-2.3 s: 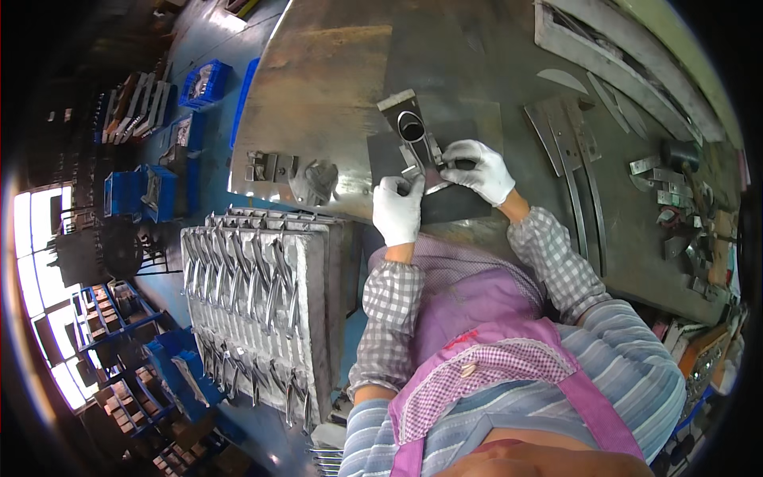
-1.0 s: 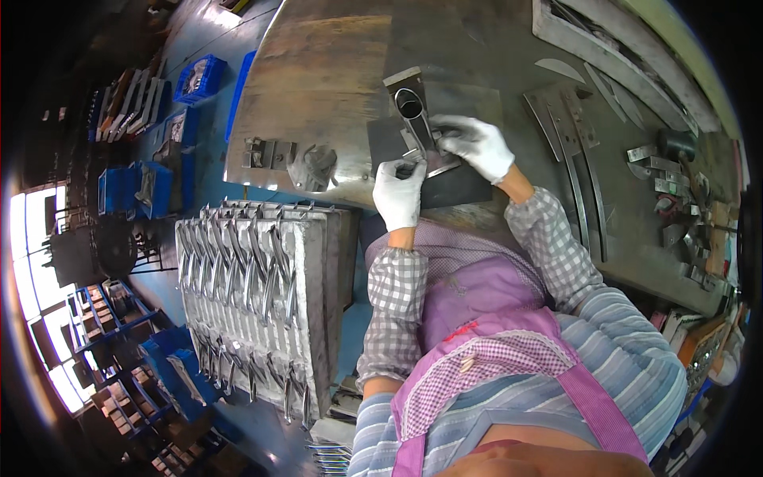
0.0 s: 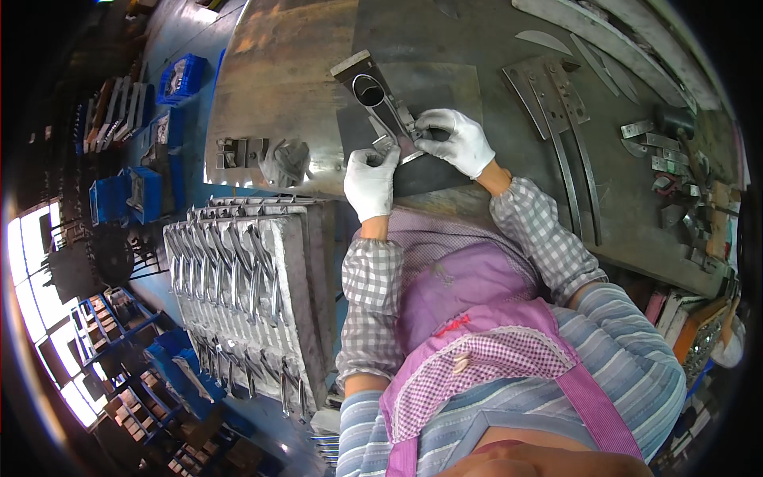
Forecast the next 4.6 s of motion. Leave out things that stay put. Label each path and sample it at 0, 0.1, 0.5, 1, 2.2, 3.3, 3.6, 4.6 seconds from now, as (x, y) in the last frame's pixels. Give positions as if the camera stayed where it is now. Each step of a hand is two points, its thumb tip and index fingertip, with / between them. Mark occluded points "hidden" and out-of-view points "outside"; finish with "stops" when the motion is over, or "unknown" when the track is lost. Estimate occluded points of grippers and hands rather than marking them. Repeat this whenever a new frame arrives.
chrome metal tube: (384, 112) (384, 112) (389, 107) (260, 358) hidden hidden hidden hidden
chrome metal tube: hidden hidden hidden hidden (374, 213) (389, 113) (393, 113) (251, 368)
left hand: (395, 149)/(378, 159) (396, 149)/(378, 159) (398, 148)/(381, 155) (268, 360)/(256, 352) (343, 237)/(359, 226) (394, 149)/(378, 157) (396, 147)/(381, 157) (261, 362)/(253, 359)
right hand: (423, 144)/(423, 125) (424, 145)/(423, 126) (427, 130)/(420, 112) (372, 257)/(356, 248) (354, 244)/(336, 210) (424, 144)/(423, 127) (425, 136)/(423, 123) (386, 211)/(373, 211)

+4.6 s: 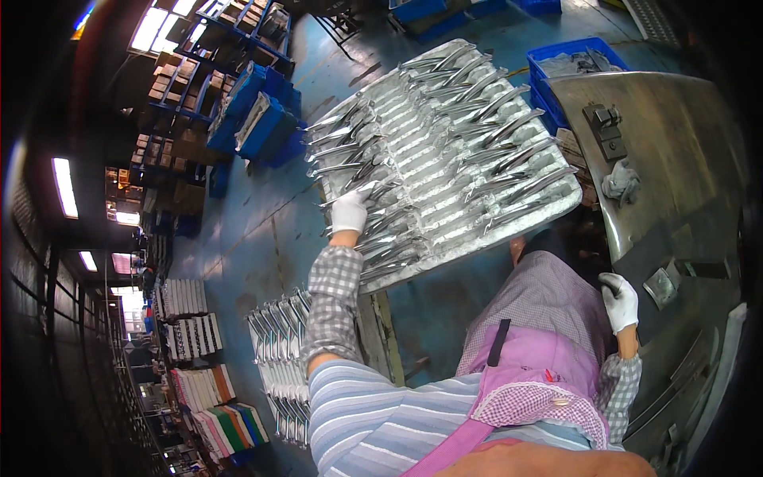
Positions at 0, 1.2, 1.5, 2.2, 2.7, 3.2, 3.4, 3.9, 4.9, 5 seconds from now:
chrome metal tube: hidden (693, 291) (685, 276) (671, 266) (672, 269) (588, 269) (353, 191) hidden hidden hidden
chrome metal tube: hidden hidden hidden hidden hidden hidden hidden (357, 160) (685, 274) (683, 272)
left hand: (373, 202)/(369, 190) (626, 291)/(625, 286) (653, 273)/(650, 264) (652, 277)/(646, 267) (652, 279)/(645, 268) (590, 259)/(581, 246) (370, 199)/(365, 186) (371, 170)/(365, 175) (648, 280)/(648, 269) (653, 276)/(653, 265)
right hand: (608, 288)/(604, 278) (678, 288)/(684, 282) (672, 277)/(678, 275) (658, 300)/(669, 295) (662, 299)/(670, 295) (592, 289)/(594, 270) (602, 275)/(604, 262) (599, 289)/(601, 273) (669, 282)/(675, 274) (669, 280)/(676, 270)

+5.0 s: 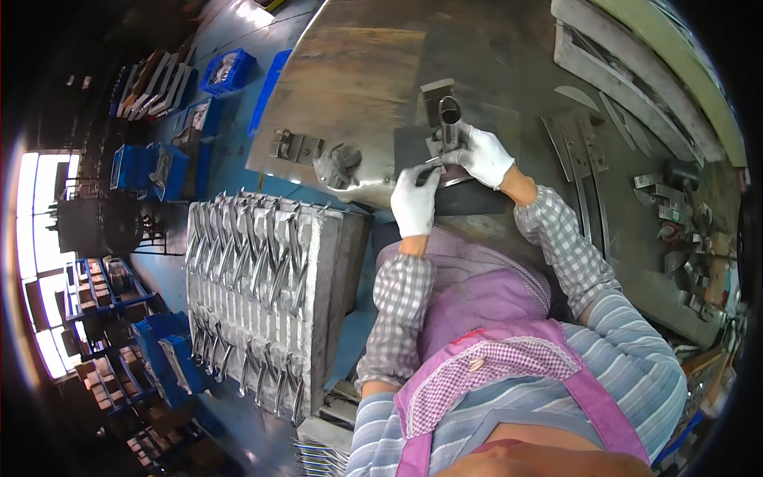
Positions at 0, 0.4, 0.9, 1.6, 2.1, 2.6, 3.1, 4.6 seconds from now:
chrome metal tube: (449, 131) (437, 139) (440, 139) (220, 352) hidden hidden hidden hidden
chrome metal tube: hidden hidden hidden hidden (227, 352) (220, 326) (462, 125) (443, 142)
left hand: (435, 172)/(426, 166) (438, 171)/(423, 174) (439, 169)/(424, 174) (226, 348)/(214, 341) (234, 349)/(232, 342) (230, 345)/(222, 342) (436, 212)/(431, 207) (444, 176)/(427, 182)
right hand: (446, 155)/(444, 139) (465, 174)/(465, 158) (466, 164)/(465, 154) (381, 227)/(368, 225) (387, 260)/(378, 260) (378, 264)/(368, 256) (448, 155)/(450, 143) (469, 166)/(468, 155)

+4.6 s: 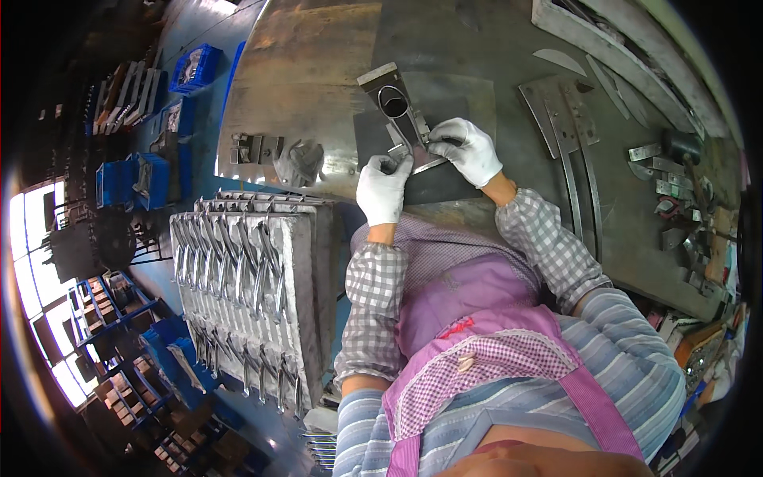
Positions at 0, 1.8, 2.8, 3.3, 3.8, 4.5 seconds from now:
chrome metal tube: hidden (329, 244) (398, 125) (396, 117) (225, 324) hidden
left hand: (409, 161)/(393, 168) (304, 269)/(302, 259) (399, 159)/(384, 160) (400, 160)/(387, 164) (235, 318)/(222, 309) (219, 355)/(217, 352)
right hand: (435, 148)/(433, 136) (334, 261)/(323, 244) (431, 157)/(430, 141) (426, 139)/(422, 123) (375, 205)/(361, 200) (380, 225)/(372, 223)

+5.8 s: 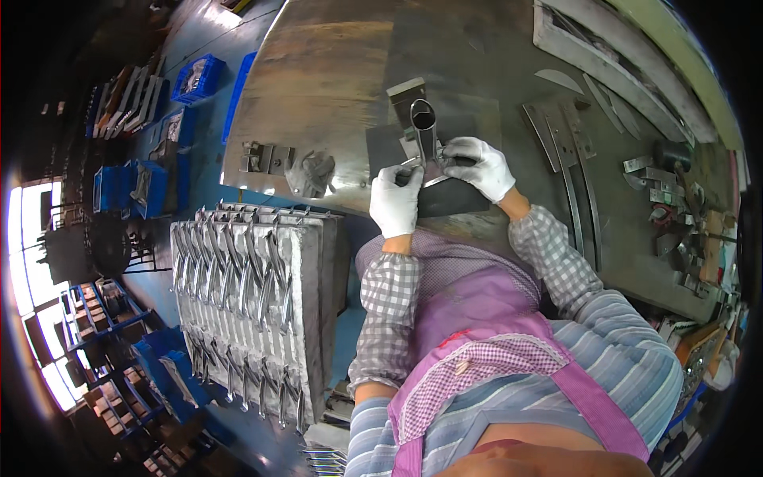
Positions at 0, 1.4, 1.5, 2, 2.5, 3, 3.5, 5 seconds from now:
chrome metal tube: (426, 136) (214, 373) (212, 371) hidden hidden hidden hidden hidden
chrome metal tube: hidden hidden hidden (204, 363) (406, 204) (427, 132) (413, 142) (414, 212)
left hand: (421, 170)/(405, 171) (217, 374)/(210, 370) (218, 376)/(216, 372) (204, 350)/(209, 354) (408, 274)/(420, 266) (408, 169)/(399, 163) (414, 173)/(398, 180) (404, 202)/(411, 189)
right hand: (450, 175)/(447, 159) (386, 235)/(375, 225) (386, 237)/(377, 228) (387, 250)/(376, 241) (393, 226)/(393, 220) (420, 160)/(422, 143) (445, 175)/(445, 159) (416, 189)/(399, 185)

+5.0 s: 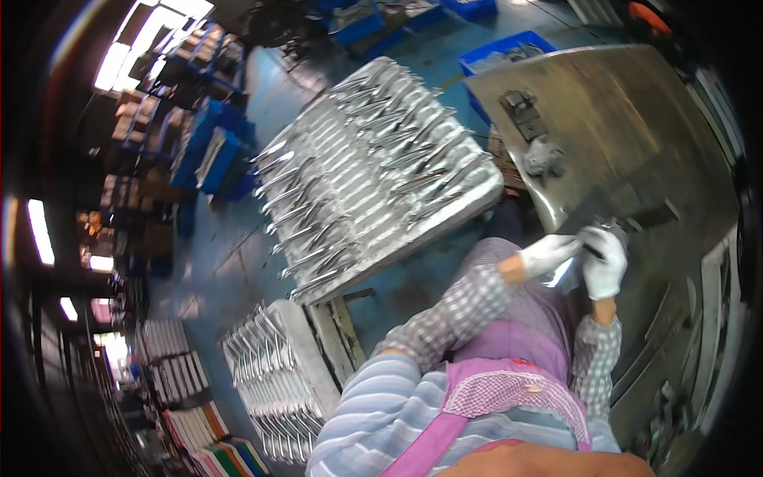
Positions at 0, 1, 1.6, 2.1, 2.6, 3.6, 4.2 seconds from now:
chrome metal tube: (572, 259) (519, 189) (520, 191) (599, 262) (618, 222) (606, 224) (466, 209)
left hand: (580, 247)/(582, 244) (516, 198)/(519, 213) (516, 203)/(519, 216) (550, 268)/(547, 281) (576, 219)/(574, 211) (585, 242)/(572, 235) (469, 229)/(466, 193)
right hand: (585, 249)/(584, 235) (515, 185)/(519, 184) (518, 187)/(520, 183) (587, 257)/(592, 247) (599, 231)/(609, 225) (606, 257)/(615, 252) (536, 246)/(528, 235)

